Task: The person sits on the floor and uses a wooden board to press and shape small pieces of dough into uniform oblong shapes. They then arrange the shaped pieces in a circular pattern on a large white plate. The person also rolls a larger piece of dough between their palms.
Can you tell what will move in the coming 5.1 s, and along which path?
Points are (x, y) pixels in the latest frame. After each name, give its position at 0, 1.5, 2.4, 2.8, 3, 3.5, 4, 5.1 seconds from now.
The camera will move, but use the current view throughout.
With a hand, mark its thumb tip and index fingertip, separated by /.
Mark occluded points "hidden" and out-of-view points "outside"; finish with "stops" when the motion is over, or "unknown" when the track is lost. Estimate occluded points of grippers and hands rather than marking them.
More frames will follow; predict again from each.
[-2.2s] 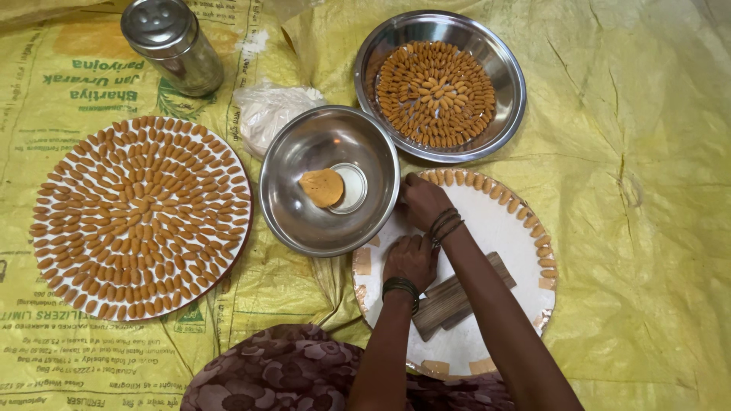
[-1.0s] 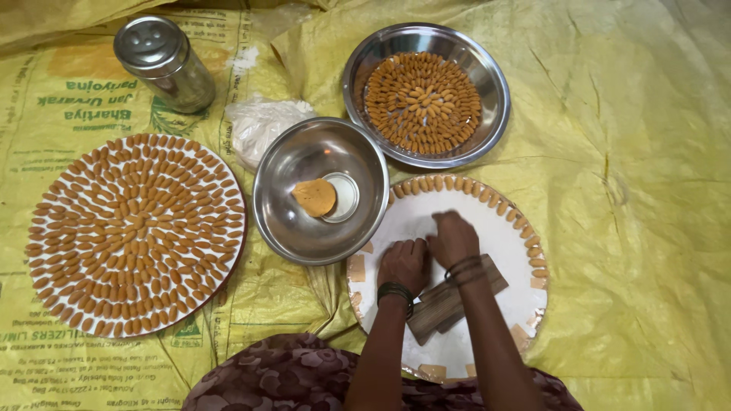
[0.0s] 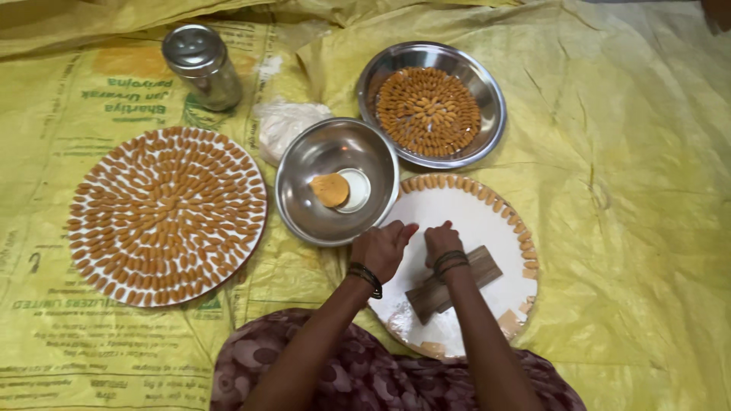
steel mixing bowl: (337, 182) (407, 233) (418, 248) stops
large lump of orange dough: (330, 190) (330, 190) (375, 236) (379, 236) (402, 241) (395, 212) (398, 224) (415, 212)
left hand: (416, 225)/(401, 240) (332, 174)/(340, 168) (369, 234)/(353, 197) (367, 225)/(353, 196) (352, 239)/(354, 197) (384, 188)/(414, 191) (399, 187)/(414, 206) (439, 212)/(414, 234)
right hand: (434, 260)/(434, 243) (455, 268)/(455, 266) (390, 266)/(378, 229) (389, 253)/(393, 236) (411, 245)/(412, 235) (411, 245)/(417, 214) (439, 241)/(445, 230) (460, 206)/(438, 221)

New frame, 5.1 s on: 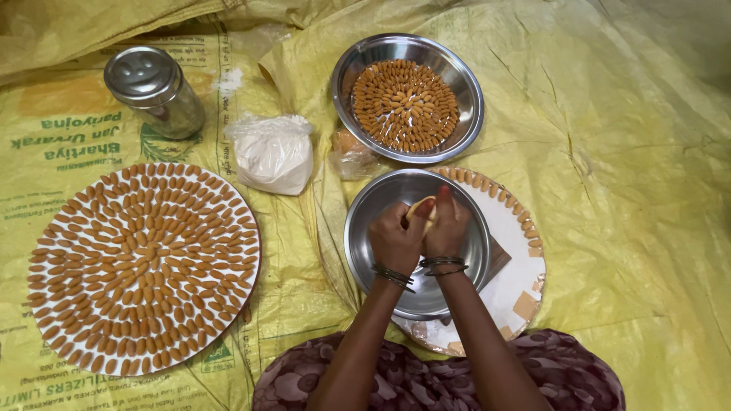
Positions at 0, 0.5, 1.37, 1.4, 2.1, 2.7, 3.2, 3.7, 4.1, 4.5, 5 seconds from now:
large lump of orange dough: (421, 212) (426, 203) (412, 208) (411, 208) (409, 240) (416, 223) (399, 223) (430, 204) (417, 234) (412, 206) (403, 222)
left hand: (429, 202)/(408, 228) (422, 203)/(429, 194) (390, 197)/(406, 215) (391, 199)/(404, 223) (397, 191)/(396, 218) (405, 199)/(407, 214) (379, 198)/(398, 208) (425, 212)/(427, 214) (398, 197)/(398, 228) (403, 198)/(406, 180) (401, 200)/(407, 207)
right hand: (447, 192)/(427, 210) (429, 209)/(419, 206) (417, 221)/(410, 197) (417, 220)/(411, 196) (426, 215)/(413, 222) (432, 201)/(409, 231) (414, 186)/(405, 215) (454, 187)/(430, 195) (434, 206)/(422, 230) (415, 217)/(409, 216) (419, 236)/(428, 224)

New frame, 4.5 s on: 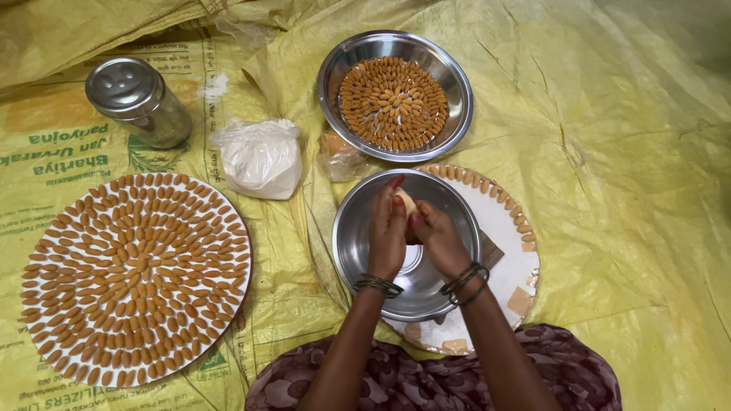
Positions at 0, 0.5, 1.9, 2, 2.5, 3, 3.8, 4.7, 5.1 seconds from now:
large lump of orange dough: (405, 204) (397, 221) (397, 239) (393, 234) (396, 228) (388, 228) (413, 236) (397, 228) (392, 215)
left hand: (398, 196)/(400, 178) (397, 198)/(403, 204) (377, 193)/(396, 171) (378, 192)/(397, 171) (377, 197)/(395, 217) (364, 198)/(370, 179) (387, 194)/(402, 183) (378, 197)/(390, 190) (366, 193)/(399, 184)
right hand: (411, 214)/(405, 213) (416, 233)/(425, 221) (411, 203)/(398, 204) (408, 196)/(401, 190) (423, 191)/(403, 175) (406, 217)/(383, 200) (439, 198)/(410, 217) (452, 209)/(426, 207) (407, 213)/(392, 185)

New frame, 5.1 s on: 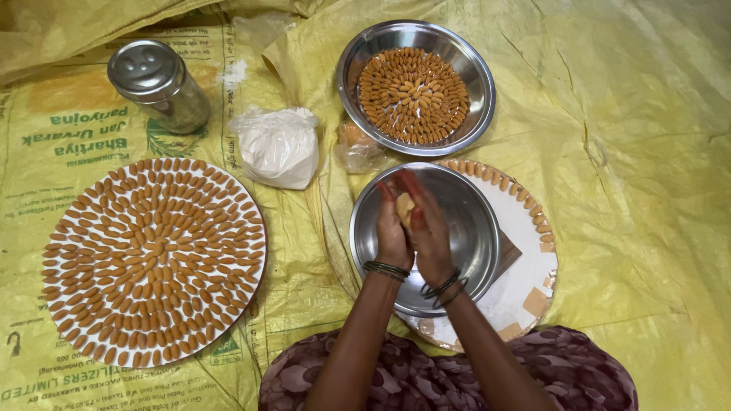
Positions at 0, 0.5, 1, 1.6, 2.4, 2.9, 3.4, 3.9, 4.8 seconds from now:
large lump of orange dough: (404, 210) (412, 231) (405, 208) (401, 222) (409, 223) (426, 231) (423, 200) (405, 215) hidden
left hand: (378, 187)/(412, 179) (398, 187)/(424, 183) (389, 182)/(412, 179) (393, 186)/(404, 207) (385, 194)/(390, 173) (415, 198)/(408, 168) (398, 189)/(422, 166) (393, 184)/(410, 207) (391, 190)/(383, 174)
right hand: (420, 208)/(406, 180) (418, 207)/(407, 227) (429, 240)/(413, 207) (461, 221)/(436, 223) (429, 214)/(405, 198) (433, 197)/(416, 219) (474, 184)/(425, 188) (469, 202)/(441, 208) (416, 208)/(394, 201)

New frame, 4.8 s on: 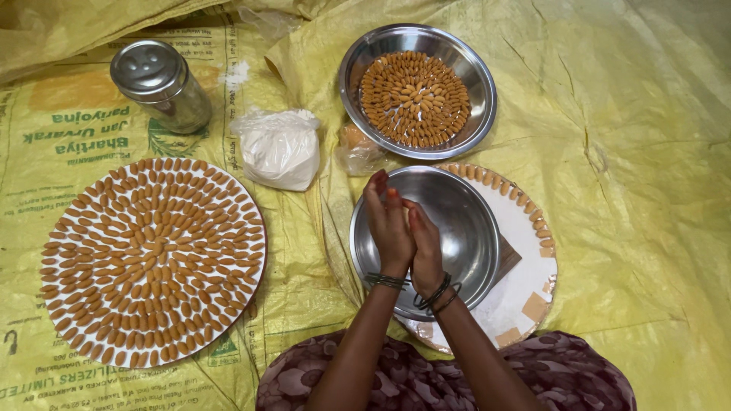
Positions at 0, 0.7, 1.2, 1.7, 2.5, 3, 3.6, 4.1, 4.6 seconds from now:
large lump of orange dough: hidden (421, 232) (402, 212) (414, 232) (416, 231) (423, 205) (432, 224) (424, 219) (433, 224)
left hand: (391, 193)/(383, 177) (393, 188)/(424, 180) (393, 189)/(405, 187) (408, 200)/(416, 209) (405, 198)/(402, 174) (437, 217)/(434, 178) (450, 238)/(431, 224) (450, 241)/(429, 213) (452, 235)/(441, 199)
right hand: (416, 211)/(394, 204) (436, 193)/(412, 205) (422, 240)/(403, 226) (445, 192)/(432, 171) (424, 202)/(405, 215) (438, 210)/(429, 201) (433, 226)/(441, 213) (443, 220)/(437, 207) (453, 216)/(443, 206)

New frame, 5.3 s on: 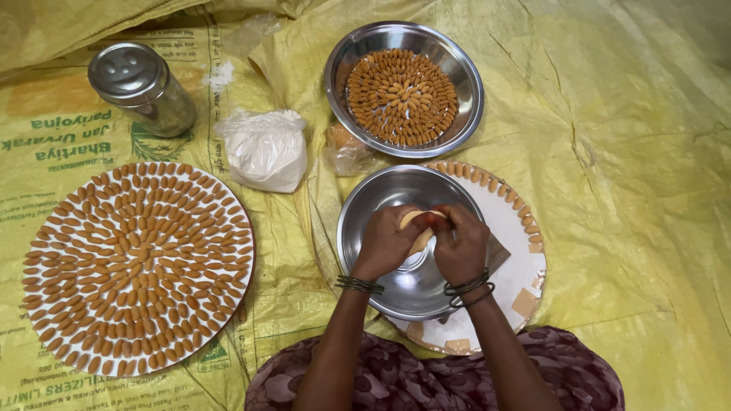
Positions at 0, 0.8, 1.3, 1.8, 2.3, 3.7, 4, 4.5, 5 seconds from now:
large lump of orange dough: (416, 228) (409, 230) (412, 224) (403, 222) (411, 227) (404, 225) stops
small pinch of orange dough: hidden (442, 222) (455, 205) (446, 210) (443, 208) (443, 220) (436, 216) stops
left hand: (432, 215)/(426, 218) (431, 225)/(431, 228) (431, 219)/(425, 224) (418, 209)/(418, 214) (409, 197)/(418, 218) (407, 196)/(413, 214) (402, 192)/(410, 213) stops
right hand: (432, 214)/(435, 210) (437, 225)/(439, 214) (459, 210)/(454, 210) (452, 211)/(441, 211) (440, 211)/(435, 205) (442, 216)/(436, 211) (436, 218)/(431, 209) (440, 212)/(433, 210) (436, 223)/(430, 207)

